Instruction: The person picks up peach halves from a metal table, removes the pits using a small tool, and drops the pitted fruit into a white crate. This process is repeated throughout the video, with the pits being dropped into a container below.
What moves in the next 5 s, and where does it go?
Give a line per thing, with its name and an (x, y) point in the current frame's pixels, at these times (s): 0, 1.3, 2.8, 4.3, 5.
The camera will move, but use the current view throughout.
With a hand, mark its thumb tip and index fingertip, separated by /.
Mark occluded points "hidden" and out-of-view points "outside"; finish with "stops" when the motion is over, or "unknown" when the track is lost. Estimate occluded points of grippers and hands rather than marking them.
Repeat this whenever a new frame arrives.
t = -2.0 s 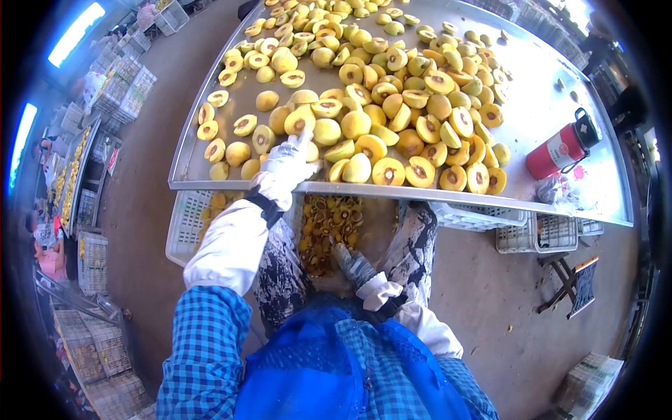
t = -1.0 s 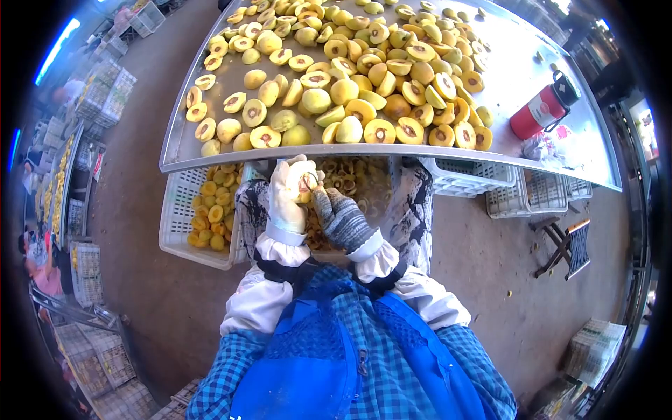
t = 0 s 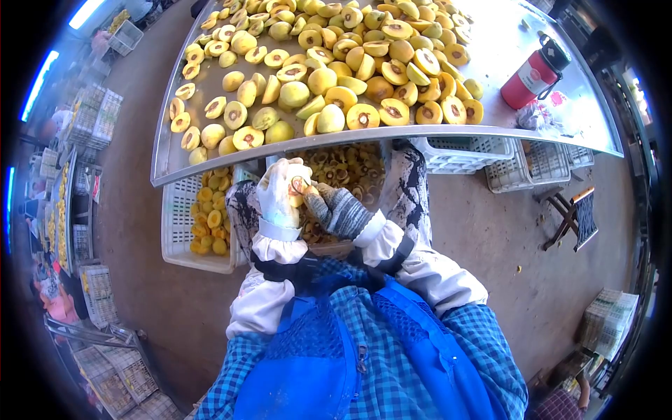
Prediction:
wooden-handled pitting tool: (304, 188) (317, 203) (315, 210) (300, 188) (306, 206)
yellow peach half: (297, 188) (307, 197) hidden hidden hidden
yellow peach half: (279, 132) (279, 132) (279, 132) (293, 187) (300, 195)
left hand: (280, 161)/(291, 161) (290, 173)/(312, 179) (238, 142)/(226, 129) (263, 165)/(291, 167) (286, 175)/(301, 177)
right hand: (305, 197)/(303, 192) (316, 211)/(324, 207) (318, 213)/(317, 229) (312, 196)/(314, 194) (307, 204)/(313, 225)

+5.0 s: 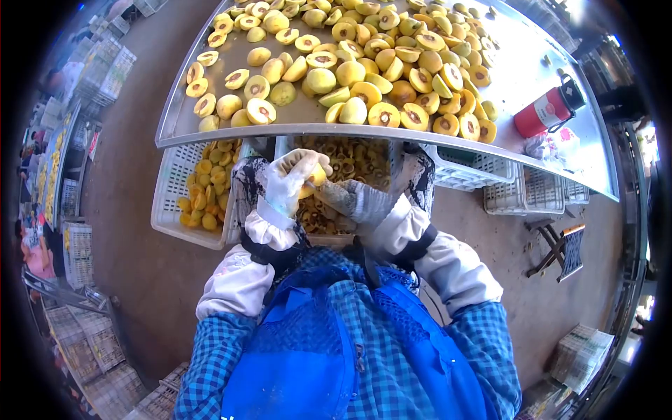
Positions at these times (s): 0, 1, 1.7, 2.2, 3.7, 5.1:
wooden-handled pitting tool: (319, 190) (331, 190) (340, 145) (344, 158) (342, 198) (337, 196)
yellow peach half: (261, 111) (275, 109) (312, 159) (325, 162) (342, 185) hidden
left hand: (308, 154)/(321, 160) (279, 108)/(268, 93) (293, 140)/(304, 137) (309, 149)/(328, 148) (336, 159)/(350, 175) (249, 107)/(235, 91)
right hand: (321, 187)/(322, 211) (335, 190)/(334, 209) (320, 157)/(332, 145) (332, 172)/(335, 160) (341, 205)/(344, 220) (343, 189)/(333, 210)

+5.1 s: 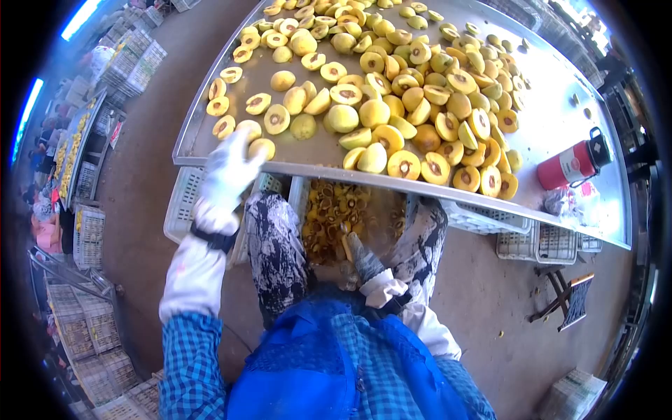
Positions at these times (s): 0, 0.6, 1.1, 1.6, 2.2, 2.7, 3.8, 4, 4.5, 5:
wooden-handled pitting tool: (346, 243) (342, 231) (332, 213) (327, 223) (344, 253) (342, 270) (300, 233) (293, 281) (335, 230) (337, 182)
greenish-yellow peach half: (303, 126) (294, 122) (313, 203) (317, 217) (337, 242) (334, 245) (296, 215) (271, 228) hidden hidden
yellow peach half: (317, 102) (317, 102) (317, 102) (317, 102) (317, 102) (317, 102) (317, 102) (317, 102) (323, 98) (314, 201)
left hand: (264, 149)/(251, 129) (295, 119)/(301, 115) (272, 175)/(320, 178) (303, 208)/(315, 195) (331, 209)/(351, 226) (323, 219)/(346, 234) (260, 190)/(300, 190) (244, 201)/(278, 207) (319, 114)/(331, 85) (299, 179)/(326, 172)
right hand: (353, 237)/(342, 255) (349, 236)/(341, 252) (333, 225)/(336, 219) (330, 249)/(325, 224) (347, 255)/(337, 261) (342, 267)/(333, 279) (302, 257)/(293, 243) (298, 267)/(299, 286) (336, 236)/(332, 243) (335, 207)/(331, 189)

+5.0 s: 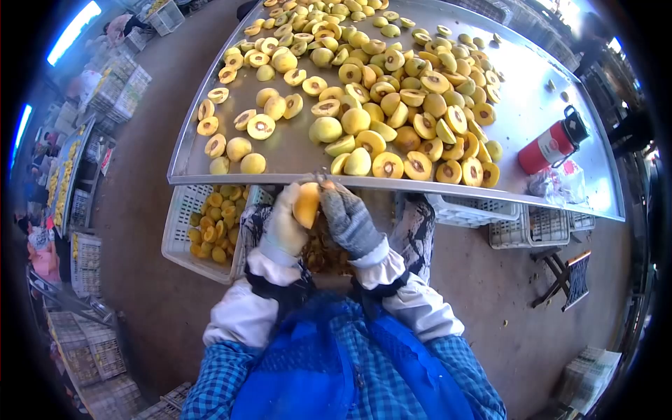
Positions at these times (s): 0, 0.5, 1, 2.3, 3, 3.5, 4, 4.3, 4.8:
wooden-handled pitting tool: (326, 183) (339, 229) (336, 213) (339, 240) (351, 253) (352, 271) (337, 259) (334, 249) (331, 239)
yellow peach half: (307, 205) (308, 221) (325, 223) (336, 232) (346, 237) (343, 248) (312, 229) hidden hidden
left hand: (291, 184)/(315, 177) (283, 200)/(316, 198) (314, 211)/(328, 205) (320, 214)/(333, 215) (340, 212)/(351, 208) (346, 237)/(357, 236) (293, 204)/(316, 203) (217, 179)/(201, 168) (264, 150)/(250, 147)
right hand: (326, 206)/(321, 189) (342, 251)/(337, 233) (329, 231)/(338, 211) (338, 249)/(333, 247) (351, 255)/(338, 257) (349, 263)/(335, 272) (344, 252)/(329, 257) (340, 243)/(332, 257) (333, 243)/(328, 244)

